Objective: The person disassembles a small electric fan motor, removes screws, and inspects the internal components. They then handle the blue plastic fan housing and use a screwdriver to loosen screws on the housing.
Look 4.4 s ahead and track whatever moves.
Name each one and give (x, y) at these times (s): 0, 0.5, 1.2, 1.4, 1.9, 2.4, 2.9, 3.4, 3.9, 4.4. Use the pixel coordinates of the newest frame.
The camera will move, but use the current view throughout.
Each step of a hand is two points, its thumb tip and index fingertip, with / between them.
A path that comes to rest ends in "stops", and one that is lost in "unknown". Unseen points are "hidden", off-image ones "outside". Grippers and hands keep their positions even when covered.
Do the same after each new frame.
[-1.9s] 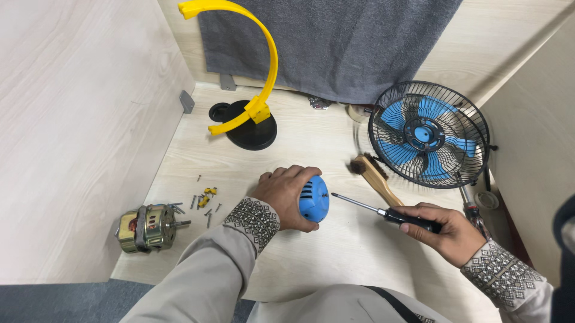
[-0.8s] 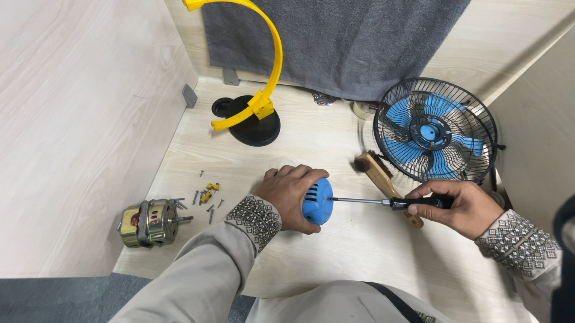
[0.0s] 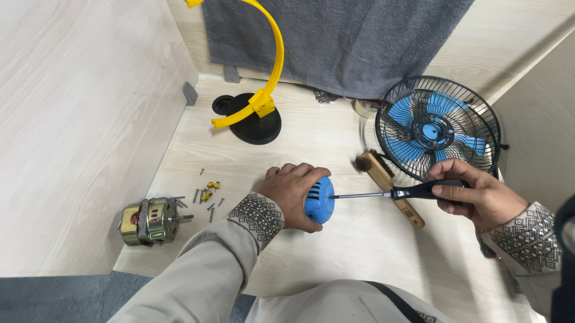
black-handled screwdriver: (401, 193) (395, 183) (392, 176) stops
left hand: (315, 235)/(327, 175) (314, 234)/(324, 174) (320, 231)/(313, 168) stops
right hand: (439, 189)/(435, 181) (447, 160)/(438, 156) (453, 156)/(448, 130) (465, 155)/(453, 132) (454, 150)/(452, 131) (465, 158)/(445, 140) (446, 152)/(438, 140) (454, 160)/(450, 130) (446, 153)/(440, 139) (451, 161)/(442, 135)

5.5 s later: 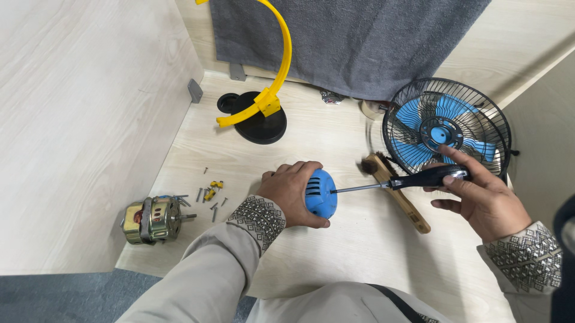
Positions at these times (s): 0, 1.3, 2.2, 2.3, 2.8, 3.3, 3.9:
right hand: (449, 174)/(439, 149) (451, 161)/(441, 145) (452, 154)/(442, 140) (452, 159)/(440, 147) (450, 172)/(441, 156) (445, 181)/(438, 168) (449, 155)/(439, 140)

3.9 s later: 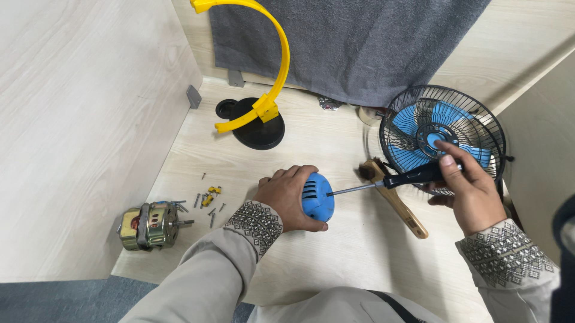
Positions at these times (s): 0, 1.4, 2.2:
right hand: (445, 160)/(436, 145) (458, 162)/(454, 136) (452, 152)/(448, 134)

